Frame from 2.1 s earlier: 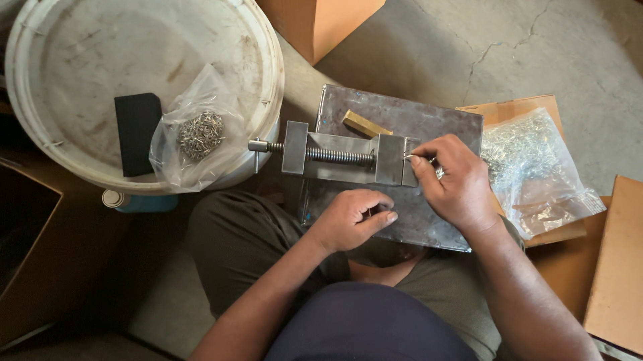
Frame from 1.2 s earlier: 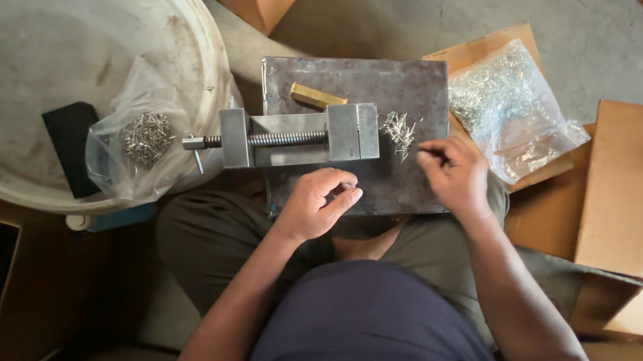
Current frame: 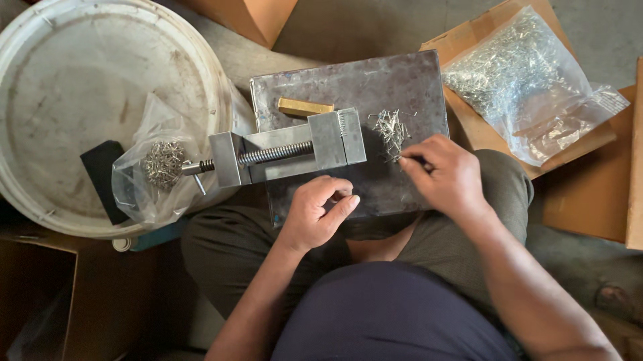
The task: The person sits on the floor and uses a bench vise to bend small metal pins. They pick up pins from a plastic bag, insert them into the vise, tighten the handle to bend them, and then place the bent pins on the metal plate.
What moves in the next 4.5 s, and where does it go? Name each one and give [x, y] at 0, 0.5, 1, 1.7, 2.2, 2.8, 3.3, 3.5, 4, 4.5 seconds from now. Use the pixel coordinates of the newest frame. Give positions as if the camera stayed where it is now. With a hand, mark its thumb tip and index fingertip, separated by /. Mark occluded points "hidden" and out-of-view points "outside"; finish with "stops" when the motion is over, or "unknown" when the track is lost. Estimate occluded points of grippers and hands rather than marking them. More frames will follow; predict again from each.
small metal pin: [398, 156] [377, 191] [363, 200] [348, 143] [348, 138] [344, 142] hidden hidden hidden hidden
left hand: [356, 200]/[351, 193] [365, 211]/[362, 191] [363, 210]/[354, 211] [356, 206]/[355, 192] [356, 206]/[357, 193] [357, 205]/[357, 192] [354, 201]/[351, 189] stops
right hand: [403, 160]/[405, 153] [389, 194]/[384, 190] [375, 203]/[372, 194] [355, 141]/[358, 137] [355, 138]/[360, 133] [352, 141]/[351, 134] [397, 132]/[395, 125] [422, 154]/[422, 145] [417, 163]/[419, 155] [410, 163]/[418, 159]

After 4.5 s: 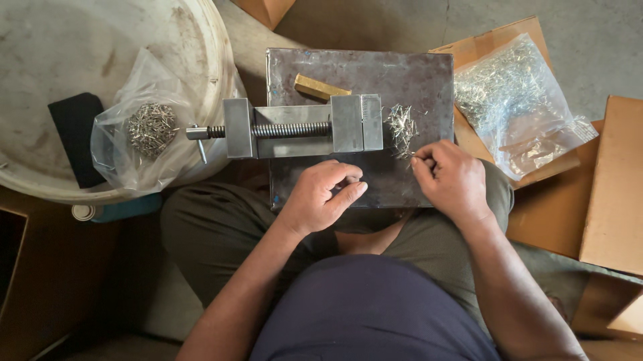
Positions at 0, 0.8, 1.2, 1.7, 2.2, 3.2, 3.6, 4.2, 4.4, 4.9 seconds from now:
small metal pin: [412, 154] [371, 190] [381, 145] [368, 130] stops
left hand: [363, 186]/[359, 176] [371, 199]/[357, 201] [365, 195]/[363, 182] stops
right hand: [414, 159]/[422, 157] [379, 193]/[380, 185] [388, 148]/[393, 141] [380, 132]/[382, 125] [379, 135]/[383, 129] [378, 131]/[380, 124] [378, 133]/[381, 127] [380, 132]/[383, 126] [380, 130]/[384, 125] [377, 134]/[380, 126]

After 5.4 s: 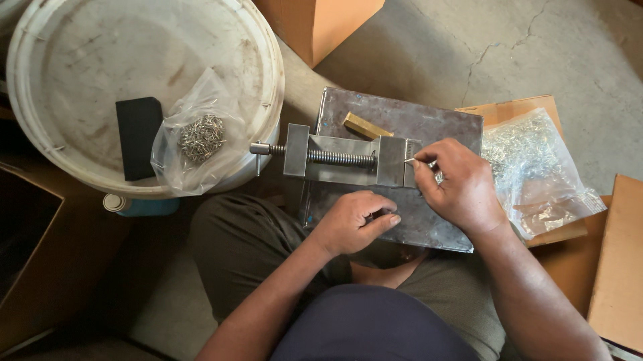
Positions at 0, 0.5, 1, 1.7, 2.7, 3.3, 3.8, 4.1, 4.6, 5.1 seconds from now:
small metal pin: hidden hidden hidden hidden hidden [437, 203] [403, 221] [422, 200] [411, 181] hidden
left hand: [395, 221]/[393, 210] [396, 220]/[394, 209] [396, 221]/[393, 211] [395, 221]/[393, 210] [395, 217]/[391, 211] [407, 220]/[402, 209] [403, 229]/[394, 229] [409, 232]/[404, 214] [406, 234]/[400, 218] [404, 232]/[399, 218]
right hand: [419, 164]/[422, 157] [416, 165]/[420, 159] [417, 165]/[421, 160] [418, 171]/[422, 167] [453, 196]/[454, 187] [442, 208]/[444, 205] [407, 226]/[407, 222] [425, 205]/[429, 199] [419, 182]/[421, 179] [431, 181]/[432, 173]

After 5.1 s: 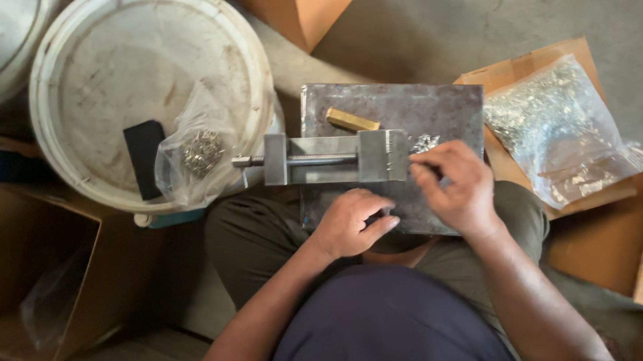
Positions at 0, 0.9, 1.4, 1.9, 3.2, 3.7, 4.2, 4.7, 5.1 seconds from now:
small metal pin: hidden hidden [440, 163] [406, 200] [389, 210] stops
left hand: [394, 222]/[391, 207] [391, 220]/[383, 209] [391, 221]/[386, 208] [393, 221]/[393, 193] [384, 214]/[381, 220] [385, 215]/[383, 216] [384, 213]/[383, 214] [381, 208]/[382, 210] [384, 213]/[385, 212]
right hand: [418, 167]/[419, 157] [449, 159]/[451, 153] [447, 167]/[450, 163] [423, 199]/[417, 203] [392, 209]/[398, 205] [396, 210]/[401, 206] [403, 208]/[399, 207] [396, 210]/[403, 206] [393, 208]/[399, 204]

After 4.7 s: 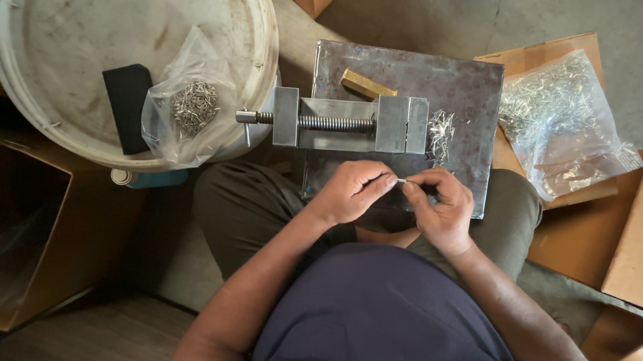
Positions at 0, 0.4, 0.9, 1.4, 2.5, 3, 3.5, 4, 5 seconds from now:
small metal pin: [401, 180] [401, 181] [399, 181] [415, 136] hidden hidden hidden hidden hidden
small metal pin: hidden hidden [396, 175] [394, 174] [393, 181] [420, 133] [414, 135] [414, 134] hidden
right hand: [407, 184]/[415, 180] [405, 181]/[412, 177] [403, 185]/[413, 182] [428, 143]/[433, 139] [397, 187]/[400, 178] [431, 136]/[437, 130] [424, 137]/[428, 132] [422, 136]/[427, 132] [475, 157]/[478, 151]

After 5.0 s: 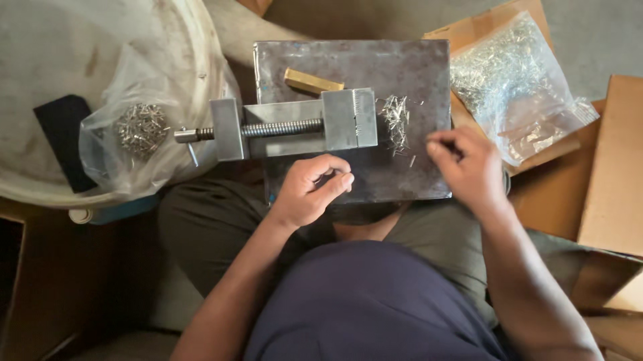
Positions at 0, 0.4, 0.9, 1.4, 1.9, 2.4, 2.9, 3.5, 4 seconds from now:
small metal pin: [412, 161] [416, 158] [410, 161] [363, 184] [364, 184] [362, 131] [359, 135] hidden hidden
left hand: [349, 179]/[349, 178] [353, 181]/[350, 180] [355, 183]/[352, 180] [370, 195]/[353, 197] [363, 195]/[352, 197] [356, 190]/[356, 183] [357, 189]/[355, 183] [355, 186]/[352, 180] [355, 184]/[351, 182]
right hand: [432, 144]/[435, 137] [415, 162]/[423, 154] [413, 162]/[421, 157] [369, 182]/[372, 176] [372, 183]/[372, 175] [371, 133]/[374, 127] [370, 138]/[367, 130] [420, 151]/[422, 144] [392, 161]/[401, 150]

